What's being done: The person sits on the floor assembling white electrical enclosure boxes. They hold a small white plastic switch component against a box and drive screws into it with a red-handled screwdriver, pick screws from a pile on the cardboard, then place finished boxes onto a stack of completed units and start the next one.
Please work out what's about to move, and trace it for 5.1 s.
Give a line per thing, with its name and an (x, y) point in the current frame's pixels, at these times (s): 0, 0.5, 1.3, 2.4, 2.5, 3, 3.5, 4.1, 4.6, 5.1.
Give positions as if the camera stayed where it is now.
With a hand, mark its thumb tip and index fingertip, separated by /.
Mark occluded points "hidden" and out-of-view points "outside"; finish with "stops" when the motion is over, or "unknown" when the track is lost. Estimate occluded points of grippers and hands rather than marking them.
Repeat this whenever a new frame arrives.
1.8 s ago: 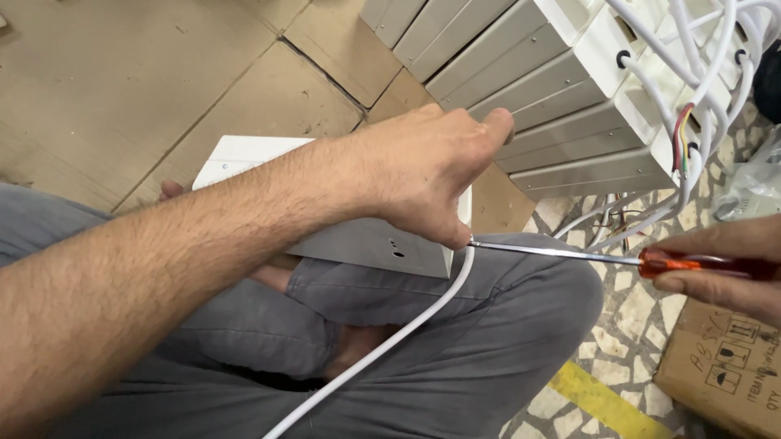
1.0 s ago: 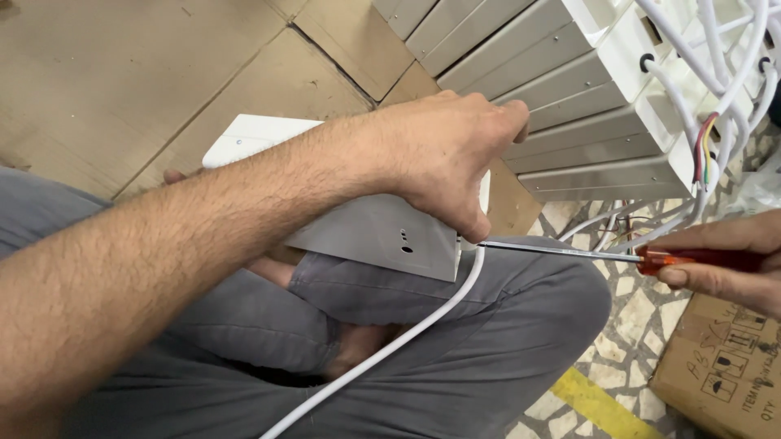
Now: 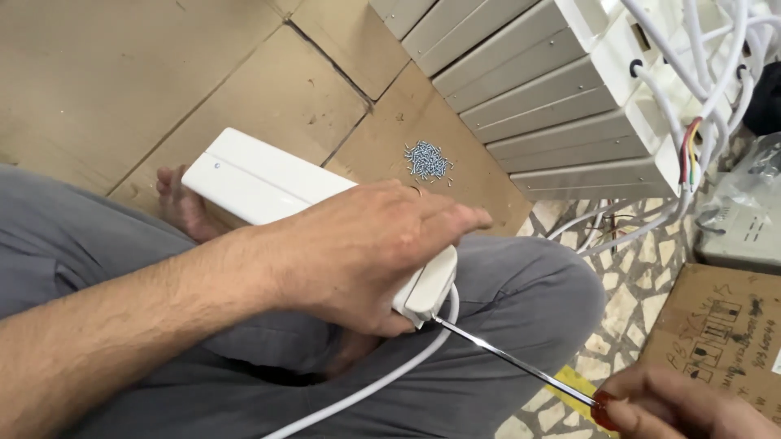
red-handled screwdriver: (588, 401) (582, 394) (578, 404) (570, 408) (580, 408) (592, 389) (579, 403) (583, 390) (585, 376) (629, 347)
small white plastic cover: (432, 283) (431, 274) (435, 279) (428, 283) (438, 282) (435, 277) (433, 276) (435, 274) (430, 266) (428, 271)
left hand: (409, 318)/(483, 217) (418, 313)/(479, 206) (415, 313)/(478, 208) (416, 318)/(485, 214) (417, 318)/(487, 214) (417, 317)/(486, 209) (417, 316)/(487, 213) (419, 314)/(487, 210) (418, 315)/(484, 201) (417, 312)/(486, 197)
right hand: (618, 402)/(616, 385) (632, 414)/(625, 389) (630, 423)/(616, 392) (600, 430)/(617, 409) (601, 428)/(622, 400) (621, 417)/(626, 390) (596, 419)/(599, 391) (609, 412)/(613, 388) (605, 406)/(607, 377) (658, 378)/(669, 342)

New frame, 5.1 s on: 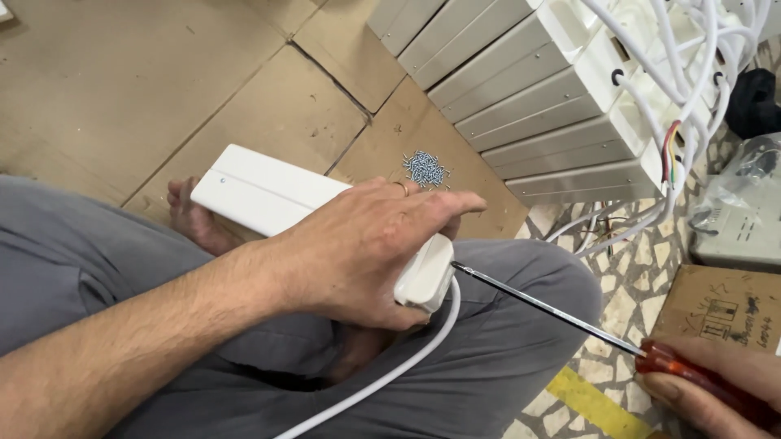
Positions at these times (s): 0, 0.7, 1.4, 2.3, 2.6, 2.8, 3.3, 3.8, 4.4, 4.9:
red-handled screwdriver: (625, 346) (621, 313) (630, 306) (632, 305) (625, 291) (615, 304) (620, 290) (635, 294) (634, 369) (582, 381)
left hand: (418, 312)/(480, 200) (421, 310)/(480, 199) (423, 310)/(475, 192) (424, 310)/(471, 190) (421, 314)/(468, 193) (423, 316)/(471, 196) (414, 315)/(461, 192) (416, 313)/(467, 190) (414, 316)/(472, 195) (416, 315)/(474, 199)
right hand: (654, 376)/(664, 341) (644, 329)/(650, 311) (666, 328)/(660, 300) (673, 317)/(662, 292) (649, 319)/(654, 276) (639, 318)/(640, 313) (649, 321)/(652, 277) (661, 339)/(664, 280) (696, 403)/(685, 362) (597, 410)/(603, 364)

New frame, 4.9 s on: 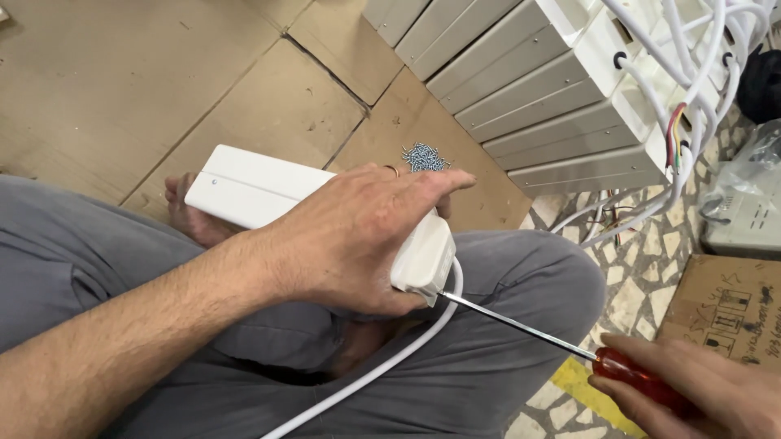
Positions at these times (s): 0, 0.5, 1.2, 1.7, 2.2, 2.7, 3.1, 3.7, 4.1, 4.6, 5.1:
red-handled screwdriver: (588, 355) (591, 346) (571, 333) (561, 286) (554, 255) (425, 111) (328, 169) (293, 216) (546, 115) (306, 166) (312, 175)
white enclosure box with cable: (317, 217) (316, 213) (303, 208) (310, 222) (310, 189) (291, 107) (231, 165) (281, 145) (332, 141) (222, 193) (263, 180)
small white plastic cover: (426, 255) (426, 254) (418, 253) (426, 268) (341, 127) (284, 35) (187, 136) (233, 78) (361, 179) (185, 245) (219, 200)
left hand: (415, 293)/(466, 174) (416, 294)/(470, 174) (407, 291)/(459, 171) (412, 306)/(469, 183) (347, 195)/(399, 62) (322, 118)/outside (247, 180)/(138, 132) (246, 165)/(144, 28) (301, 217)/(385, 137) (229, 224)/(25, 134) (272, 194)/(163, 157)
right hand: (604, 382)/(609, 337) (608, 367)/(613, 333) (583, 345)/(581, 309) unknown

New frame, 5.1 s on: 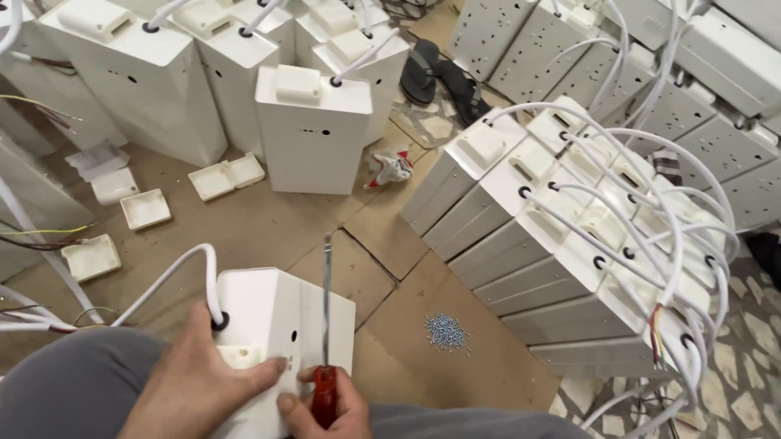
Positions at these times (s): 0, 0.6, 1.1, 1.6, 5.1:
red-handled screwdriver: (326, 348) (382, 337) (428, 326) (429, 317) hidden
white enclosure box with cable: (281, 348) (301, 330) (392, 131) (434, 114) hidden
small white plastic cover: (238, 360) (259, 309) (383, 106) hidden hidden
left hand: (276, 364)/(218, 319) (300, 337)/(252, 244) (391, 140)/(373, 34) (454, 100)/(440, 31) outside
right hand: (286, 399)/(303, 380) (343, 379)/(355, 361) (383, 359)/(387, 350) (383, 360)/(387, 350) unknown

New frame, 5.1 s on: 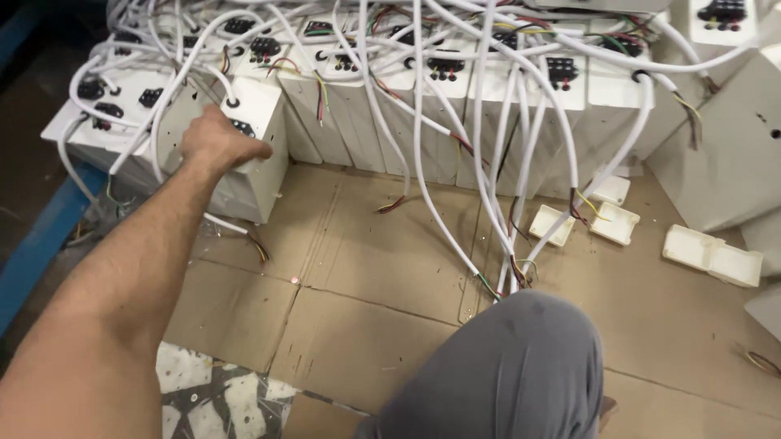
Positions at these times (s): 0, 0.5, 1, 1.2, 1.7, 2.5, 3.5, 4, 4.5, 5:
white enclosure box with black terminal block: (240, 152) (353, 207) outside outside outside outside outside outside outside outside
left hand: (263, 155)/(211, 124) (347, 184)/(325, 156) outside outside outside outside unknown

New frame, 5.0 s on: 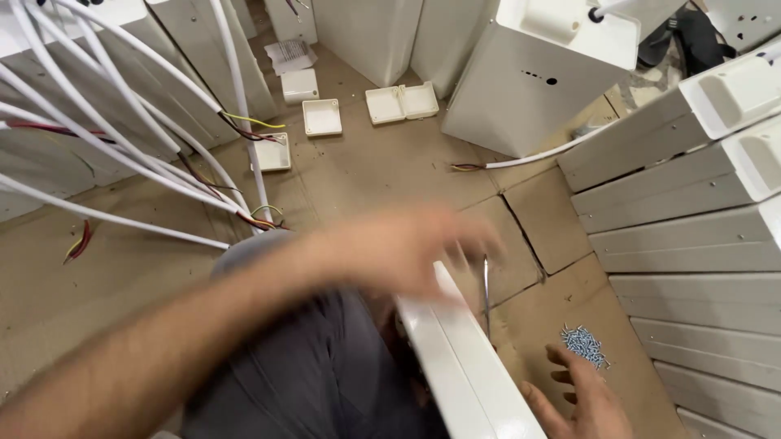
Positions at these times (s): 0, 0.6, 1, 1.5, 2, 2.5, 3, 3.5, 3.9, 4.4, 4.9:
red-handled screwdriver: (487, 311) (487, 311) (487, 311) (487, 311) (487, 311) (487, 311) (538, 295) (591, 328) (595, 333) (602, 345) (591, 340)
small white plastic cover: (270, 152) (379, 169) (614, 351) (575, 235) (535, 264) (529, 257) (493, 231) (493, 240) (494, 242) (488, 263) (504, 247)
small metal screw: hidden hidden hidden hidden (571, 284) (566, 251) (520, 192) (525, 201) (527, 204) hidden hidden
left hand: (456, 305)/(489, 249) (368, 180)/(380, 152) (592, 374)/(627, 297) (556, 252)/(566, 213) (546, 240)/(557, 238) (561, 244)/(562, 242) (511, 189)/(513, 194) (516, 197)/(517, 204) (519, 199)/(522, 207) (532, 227)/(532, 233) (524, 197)/(529, 214)
right hand: (524, 383)/(558, 342) (591, 371)/(615, 341) (552, 376)/(581, 311) (591, 301)/(591, 295) (572, 288)/(577, 290) (575, 259)/(553, 268) (543, 314)/(546, 306) (611, 387)/(616, 351) (614, 389)/(623, 354) (616, 389)/(639, 346) (599, 385)/(626, 350)

